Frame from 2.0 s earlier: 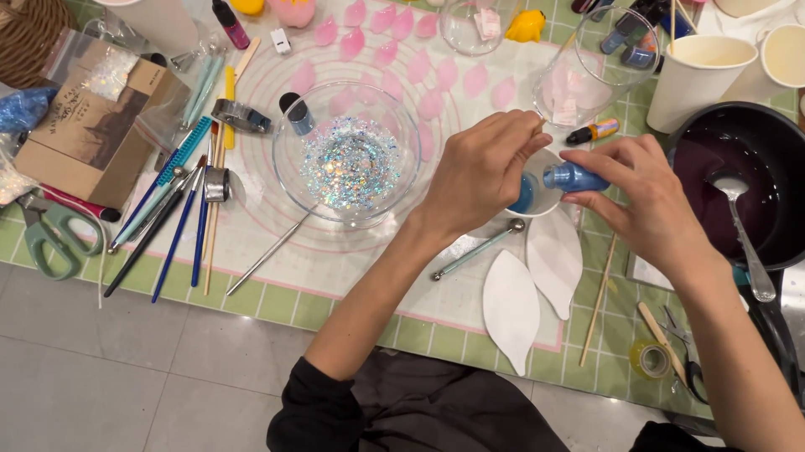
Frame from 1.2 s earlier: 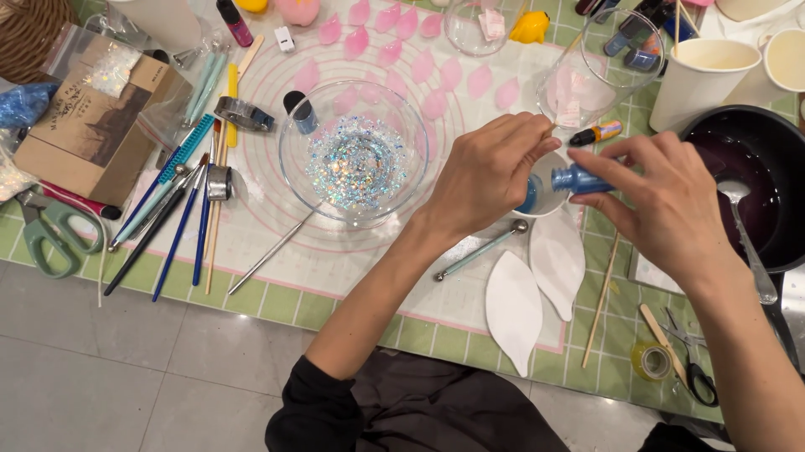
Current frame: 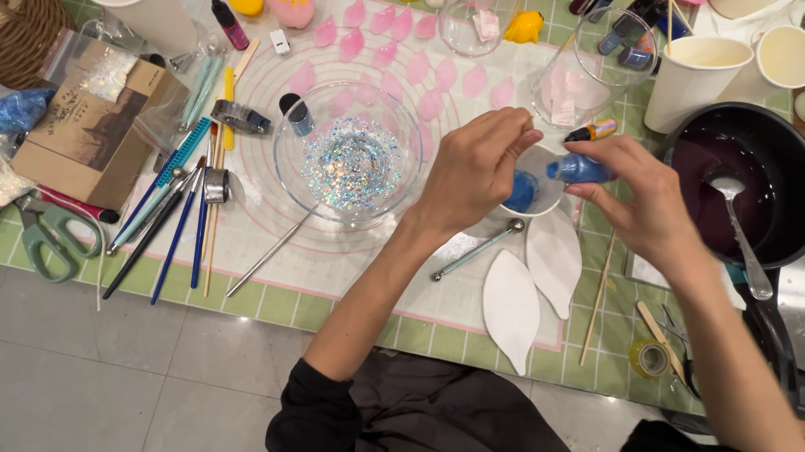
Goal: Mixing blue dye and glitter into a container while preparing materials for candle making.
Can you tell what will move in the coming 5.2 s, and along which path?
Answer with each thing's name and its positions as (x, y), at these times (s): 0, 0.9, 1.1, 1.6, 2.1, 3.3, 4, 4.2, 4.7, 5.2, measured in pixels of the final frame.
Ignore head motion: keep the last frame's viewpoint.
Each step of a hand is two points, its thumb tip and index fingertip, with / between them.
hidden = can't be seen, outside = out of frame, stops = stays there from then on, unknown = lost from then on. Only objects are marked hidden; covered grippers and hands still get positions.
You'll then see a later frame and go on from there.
paper cup with blue mixture: (532, 183) (532, 183) (532, 183) (532, 183) (525, 197) (510, 181) (516, 177) (510, 186) (508, 191) (514, 194)
wooden stirring stick: hidden hidden hidden (542, 142) (534, 174) hidden hidden hidden (541, 152) hidden
left hand: (531, 137)/(527, 124) (543, 146)/(536, 133) (545, 146)/(537, 131) (549, 157)/(535, 156) (544, 182)/(540, 178) (530, 176)/(527, 168) (541, 152)/(532, 152) (536, 149)/(538, 138) (537, 163)/(537, 158) (561, 173)/(558, 165)
right hand: (570, 193)/(572, 147) (560, 183)/(570, 149) (558, 185)/(569, 152) (524, 238)/(577, 159) (498, 232)/(535, 162) (487, 215)/(526, 153) (486, 221)/(532, 151) (482, 223)/(520, 156) (483, 224)/(516, 154) (484, 219)/(524, 148)

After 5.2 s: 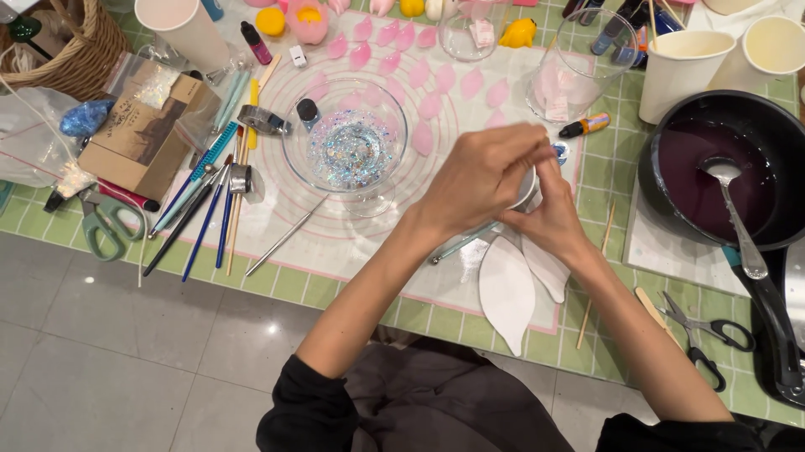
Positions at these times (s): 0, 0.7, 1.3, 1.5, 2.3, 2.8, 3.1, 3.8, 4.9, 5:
paper cup with blue mixture: (518, 186) (512, 183) (511, 185) (509, 183) (518, 192) (519, 192) (517, 191) (510, 182) (503, 174) (501, 172)
wooden stirring stick: hidden hidden (533, 126) (524, 128) (531, 153) (533, 146) (534, 142) (524, 124) hidden hidden
left hand: (546, 154)/(544, 147) (547, 128)/(534, 126) (533, 143)/(531, 136) (522, 144)/(521, 132) (525, 164)/(524, 160) (530, 163)/(525, 160) (532, 154)/(524, 148) (524, 140)/(518, 141) (554, 109)/(547, 89) (538, 105)/(530, 91)
right hand: (490, 210)/(524, 140) (488, 214)/(509, 155) (486, 214)/(509, 154) (486, 216)/(510, 152) (492, 217)/(512, 167) (492, 215)/(511, 160) (489, 214)/(513, 148) (487, 212)/(507, 149) stops

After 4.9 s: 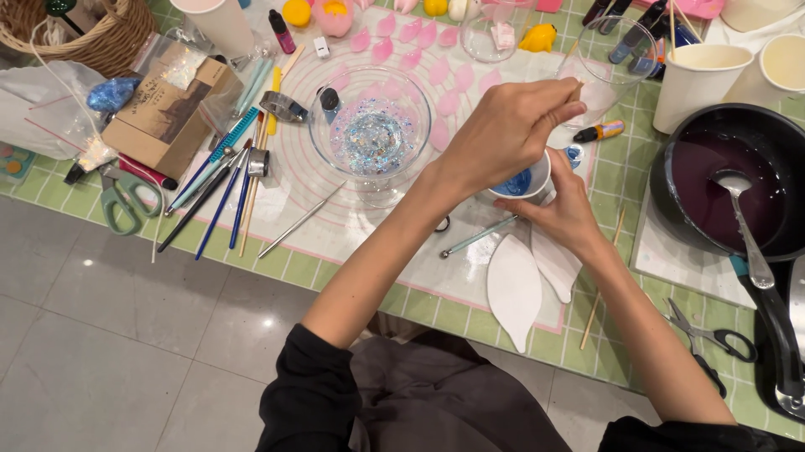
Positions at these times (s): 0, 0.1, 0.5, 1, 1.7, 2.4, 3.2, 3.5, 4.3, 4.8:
small blue glitter bottle: (572, 157) (572, 157) (572, 157) (572, 157) (582, 142) (689, 185) (472, 222) (518, 224) outside outside
paper cup with blue mixture: (522, 176) (520, 174) (520, 174) (518, 163) (515, 134) stops
wooden stirring stick: hidden hidden (554, 103) (517, 93) (481, 79) stops
black bottle cap: (441, 223) (441, 223) (441, 223) (441, 223) (441, 223) (441, 223) (446, 222) (482, 239) (744, 222) outside
left hand: (581, 110)/(575, 92) (565, 107)/(558, 93) (555, 117)/(547, 114) (527, 94)/(521, 94) (507, 163)/(462, 95) (321, 205)/(327, 192) (421, 226)/(464, 175) (441, 235)/(528, 205) outside outside
right hand: (500, 207)/(522, 151) (499, 207)/(523, 151) (499, 207)/(523, 150) (502, 207)/(520, 158) (568, 156)/(585, 138) (657, 208)/(696, 182) (456, 270)/(479, 222) (466, 285)/(501, 236) (750, 260)/(768, 213) outside

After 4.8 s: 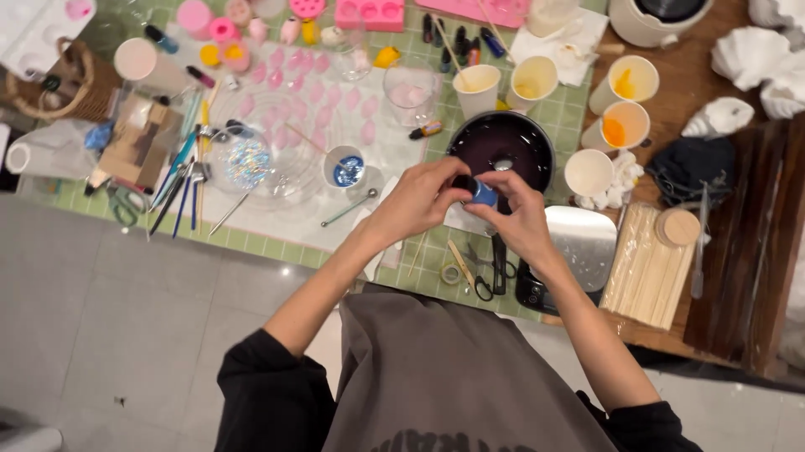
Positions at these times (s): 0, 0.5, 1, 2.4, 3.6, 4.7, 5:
small blue glitter bottle: (483, 193) (227, 44) (194, 72) hidden hidden hidden (160, 64)
black bottle cap: (464, 187) (217, 28) hidden hidden hidden hidden (190, 57)
clear gel wax chunk: hidden hidden hidden hidden hidden (790, 204) outside
left hand: (465, 194)/(464, 172) (236, 45)/(220, 31) (198, 70)/(191, 54) (565, 116)/(571, 97) outside outside outside
right hand: (468, 208)/(479, 179) (455, 177)/(452, 161) (447, 158)/(446, 160) outside outside outside outside

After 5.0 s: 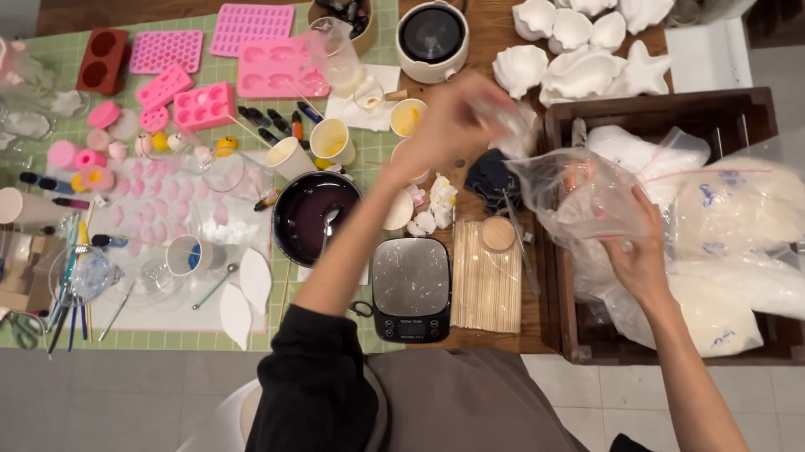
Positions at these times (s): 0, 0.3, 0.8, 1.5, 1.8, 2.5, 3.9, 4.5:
clear zip bag of gel wax: (585, 198) (714, 170) (674, 206) (585, 217) stops
clear gel wax chunk: (509, 126) (362, 65) (364, 95) (366, 96) (362, 88) hidden hidden hidden
small glass pot with wooden handle: (371, 95) (371, 95) (371, 95) (371, 95) (371, 95) (391, 102) (437, 25) (424, 32)
left hand: (504, 133)/(508, 109) (371, 68)/(363, 51) (360, 102)/(359, 86) (359, 107)/(362, 104) (353, 92)/(361, 81) (394, 98)/(392, 102) (453, 53)/(449, 53) (448, 123)/(459, 115)
right hand: (593, 237)/(597, 211) (699, 217)/(696, 216) (693, 245)/(745, 217) (532, 107)/(527, 101) (455, 84)/(461, 86) (448, 82)/(461, 82) (462, 79)/(457, 95) (633, 220)/(622, 145)

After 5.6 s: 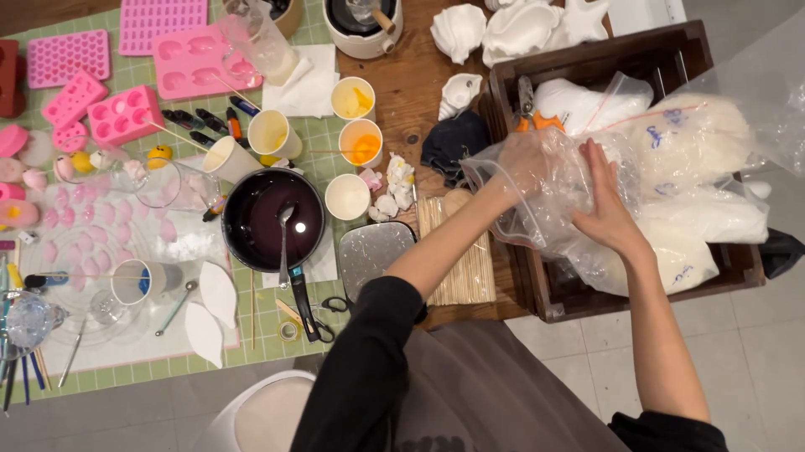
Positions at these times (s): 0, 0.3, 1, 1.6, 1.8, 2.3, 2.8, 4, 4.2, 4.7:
clear zip bag of gel wax: (543, 191) (538, 186) (539, 201) (542, 196) (542, 193) (546, 181) (545, 165) (542, 155) (535, 165) (523, 177)
small clear gel wax piece: hidden hidden hidden hidden hidden hidden hidden (448, 169) (372, 142) (337, 6)
left hand: (541, 189)/(546, 164) (538, 173)/(542, 167) (548, 210)/(544, 195) (555, 193)/(558, 168) (570, 191)/(567, 165) (568, 187)/(560, 148) (567, 168)/(564, 149) (446, 173)/(453, 169) (376, 148)/(370, 146) (340, 13)/outside
right hand: (567, 215)/(591, 140) (553, 219)/(591, 137) (542, 218)/(577, 145) (541, 214)/(580, 148) (550, 198)/(577, 159) (561, 183)/(572, 172) (573, 182)/(578, 171) (569, 182)/(577, 152) (558, 208)/(569, 131) (549, 174)/(555, 104)

